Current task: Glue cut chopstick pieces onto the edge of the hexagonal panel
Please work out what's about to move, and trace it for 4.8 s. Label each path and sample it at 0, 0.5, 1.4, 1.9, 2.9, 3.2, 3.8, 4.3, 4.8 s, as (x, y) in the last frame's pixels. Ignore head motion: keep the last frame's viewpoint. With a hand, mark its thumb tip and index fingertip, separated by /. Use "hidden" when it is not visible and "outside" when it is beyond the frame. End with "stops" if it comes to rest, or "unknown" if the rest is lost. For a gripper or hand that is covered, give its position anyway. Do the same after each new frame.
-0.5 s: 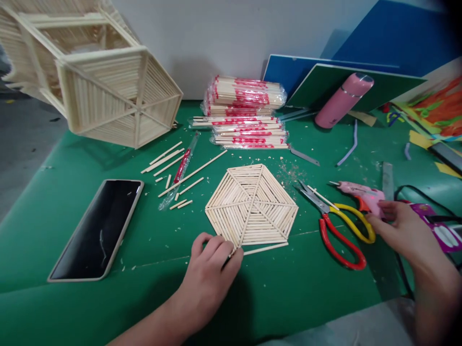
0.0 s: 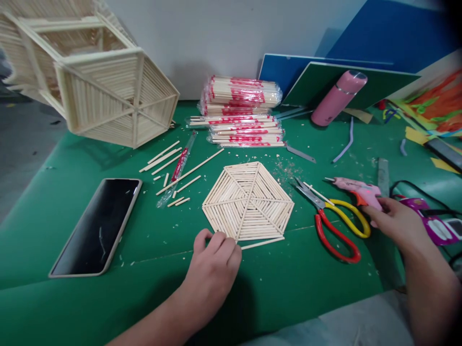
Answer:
pink hot glue gun: (362, 192) (360, 204) (279, 258) (279, 259) (279, 258) (280, 258) (284, 254) (286, 255) (288, 254)
cut wooden chopstick piece: (261, 244) (259, 260) (250, 273) stops
left hand: (231, 250)/(236, 260) (231, 268)/(234, 274) (220, 263)/(229, 250) (219, 262)/(229, 250) (219, 261)/(230, 249) (218, 260)/(230, 249) (216, 262)/(229, 250) (217, 263)/(231, 250) (224, 263)/(230, 248)
right hand: (360, 205)/(368, 204) (354, 228)/(347, 224) (290, 286)/(274, 256) (290, 288)/(276, 258) (290, 287)/(275, 257) (290, 289)/(277, 257) (293, 283)/(279, 254) stops

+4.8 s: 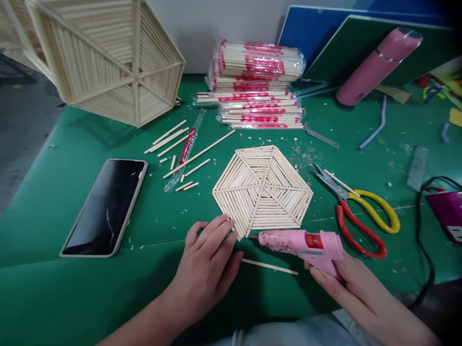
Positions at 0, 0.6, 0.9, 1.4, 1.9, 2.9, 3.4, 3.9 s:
pink hot glue gun: (310, 247) (343, 246) (372, 247) (379, 248) (374, 247) (373, 245) (375, 242) (352, 257)
left hand: (236, 252)/(243, 236) (239, 253)/(243, 235) (239, 252)/(243, 235) (242, 256)/(243, 236) (245, 258)/(243, 237) (243, 255)/(243, 237) (244, 261)/(249, 252) (229, 270)/(240, 263)
right hand: (315, 276)/(298, 245) (345, 275)/(331, 264) (372, 279)/(358, 265) (375, 278)/(362, 265) (375, 279)/(360, 263) (374, 277)/(358, 258) (371, 273)/(358, 262) (352, 287)/(334, 273)

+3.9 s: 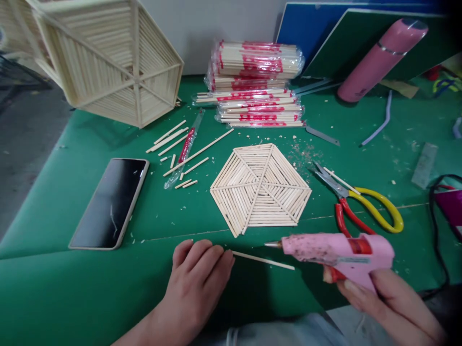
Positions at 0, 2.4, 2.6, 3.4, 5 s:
pink hot glue gun: (349, 255) hidden (354, 260) (346, 238) hidden
cut wooden chopstick piece: (262, 259) (260, 255) (261, 255) (268, 275) (285, 263)
left hand: (224, 265)/(235, 259) (240, 262)/(240, 256) (240, 261)/(240, 257) (252, 285)/(257, 265) (290, 286)/(283, 286)

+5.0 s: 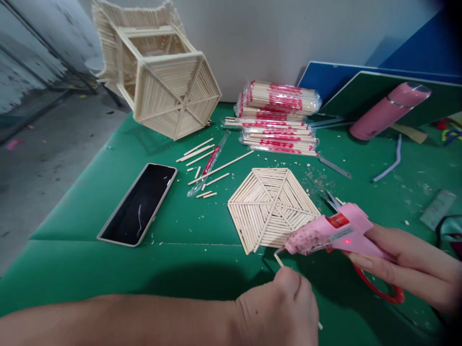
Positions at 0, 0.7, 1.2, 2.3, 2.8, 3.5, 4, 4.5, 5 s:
pink hot glue gun: hidden (340, 229) (337, 227) (355, 226) (394, 202) (387, 202) stops
cut wooden chopstick piece: (297, 288) (296, 288) (298, 289) (297, 286) (284, 274) (284, 264) (284, 259) (278, 262) (276, 260)
left hand: (302, 314)/(294, 313) (304, 326)/(293, 315) (303, 323)/(294, 316) (303, 307)/(290, 308) (262, 277)/(266, 279) (268, 267)/(268, 281) (247, 238)/(256, 234) (237, 248)/(253, 244) (238, 248)/(252, 244)

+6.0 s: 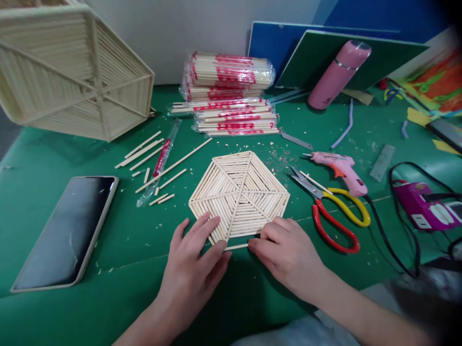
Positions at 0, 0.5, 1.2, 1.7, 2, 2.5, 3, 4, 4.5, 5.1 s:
cut wooden chopstick piece: (249, 245) (253, 242) (255, 241) (254, 238) stops
left hand: (222, 251)/(227, 248) (225, 247)/(228, 248) (253, 247)/(256, 245) (245, 239)/(253, 244) (246, 237)/(253, 245) (244, 239)/(253, 245) (246, 239)/(254, 246) (220, 250)/(229, 242) (220, 248)/(234, 238) (222, 244)/(236, 236)
right hand: (256, 245)/(251, 249) (272, 240)/(272, 224) (286, 239)/(285, 234) (287, 238)/(281, 227) (287, 239)/(279, 228) (284, 235)/(278, 227) (280, 232)/(277, 227) stops

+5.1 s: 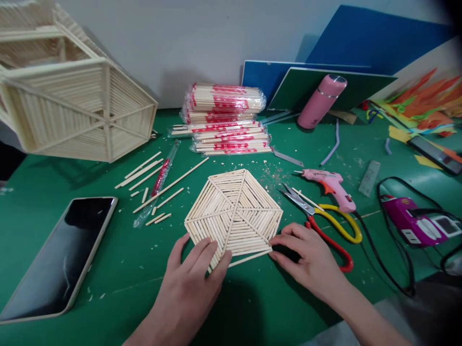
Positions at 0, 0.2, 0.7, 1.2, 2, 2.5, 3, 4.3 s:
left hand: (217, 266)/(231, 256) (244, 269)/(254, 253) (257, 260)/(264, 249) (259, 263)/(264, 249) (257, 265)/(263, 249) (256, 265)/(262, 249) (256, 265)/(263, 249) (212, 274)/(225, 258)
right hand: (275, 251)/(270, 246) (275, 252)/(270, 245) (275, 252)/(271, 245) (275, 253)/(270, 245) (274, 251)/(276, 235) (275, 250)/(276, 234) (275, 253)/(275, 235) (276, 254)/(271, 245)

